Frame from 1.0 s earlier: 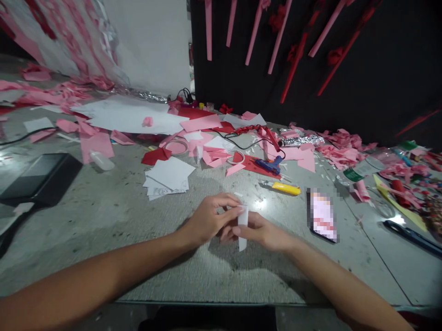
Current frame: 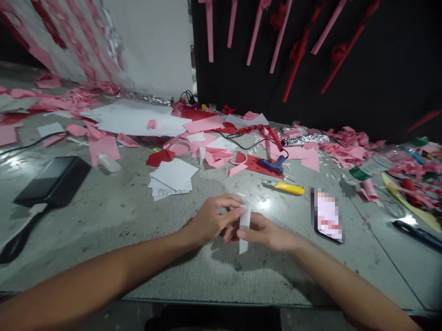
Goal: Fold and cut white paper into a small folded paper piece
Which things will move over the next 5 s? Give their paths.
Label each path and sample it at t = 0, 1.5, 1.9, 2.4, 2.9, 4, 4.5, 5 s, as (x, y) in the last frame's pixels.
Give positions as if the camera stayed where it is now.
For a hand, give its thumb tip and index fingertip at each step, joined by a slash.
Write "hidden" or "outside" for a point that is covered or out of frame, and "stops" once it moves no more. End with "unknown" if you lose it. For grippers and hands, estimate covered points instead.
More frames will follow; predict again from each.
small folded white paper: (244, 228) (243, 224) (242, 227) (243, 224) (243, 219) (240, 208) (236, 200) (243, 195)
left hand: (244, 210)/(246, 215) (244, 207)/(244, 216) (245, 211)/(243, 220) (246, 208)/(243, 216) (245, 203)/(242, 212) (238, 191)/(233, 202) (233, 185)/(228, 197) (226, 187)/(230, 188)
right hand: (238, 235)/(227, 238) (243, 210)/(244, 220) (244, 209)/(249, 225) (243, 215)/(244, 227) (241, 215)/(235, 226) (238, 215)/(233, 226) (239, 211)/(235, 220) (251, 195)/(243, 205)

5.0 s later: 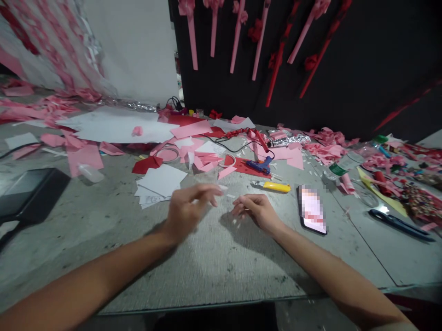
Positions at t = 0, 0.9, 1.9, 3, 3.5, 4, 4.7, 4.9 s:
small folded white paper: (232, 197) (231, 220) (224, 211) (227, 207) (227, 204) (228, 203) (229, 208) (227, 204)
left hand: (214, 190)/(217, 190) (231, 205)/(229, 214) (218, 193)/(218, 199) (227, 198)/(223, 200) (227, 198)/(223, 200) (228, 201)/(225, 199) (235, 217)/(235, 206) (236, 216)/(233, 208)
right hand: (239, 195)/(232, 206) (231, 212)/(231, 218) (229, 213)/(230, 225) (231, 212)/(233, 220) (230, 212)/(232, 223) (231, 209)/(232, 218) (232, 210)/(227, 209) (228, 221)/(225, 213)

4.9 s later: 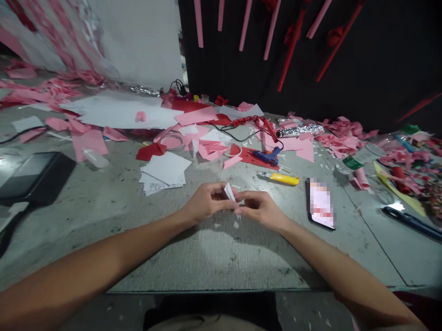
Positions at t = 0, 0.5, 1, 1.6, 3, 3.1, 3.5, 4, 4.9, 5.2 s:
small folded white paper: (231, 195) (237, 202) (240, 209) (241, 212) (240, 206) (243, 207) (244, 210) (236, 208) (237, 211) (238, 206)
left hand: (240, 208)/(237, 199) (237, 198)/(236, 204) (240, 198)/(237, 204) (240, 202)/(240, 198) (234, 194)/(231, 202) (235, 195)/(234, 199) (238, 202)/(240, 203) (236, 199)/(234, 204) (239, 203)/(234, 207) (237, 207)/(231, 217)
right hand: (232, 212)/(229, 204) (242, 202)/(240, 207) (238, 204)/(235, 212) (237, 205)/(237, 212) (236, 204)/(234, 204) (237, 204)/(233, 205) (238, 205)/(234, 213) (243, 201)/(242, 211) (245, 195)/(246, 196) (246, 193)/(246, 196)

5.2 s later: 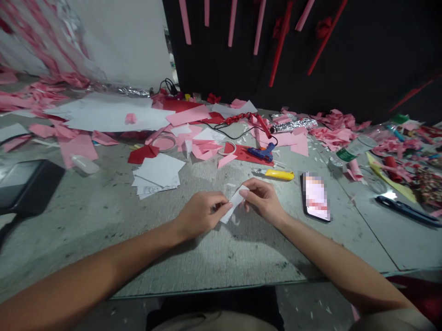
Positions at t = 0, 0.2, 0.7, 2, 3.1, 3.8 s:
small folded white paper: (233, 204) (233, 208) (241, 195) (236, 211) (222, 220) (222, 219)
left hand: (232, 205)/(227, 215) (231, 207)/(225, 219) (232, 206)/(224, 220) (233, 208)/(222, 221) (219, 201)/(209, 209) (216, 205)/(216, 207)
right hand: (240, 191)/(241, 194) (235, 198)/(242, 208) (244, 184)/(245, 195) (238, 200)/(240, 208) (228, 226)/(223, 219) (229, 224)/(221, 214)

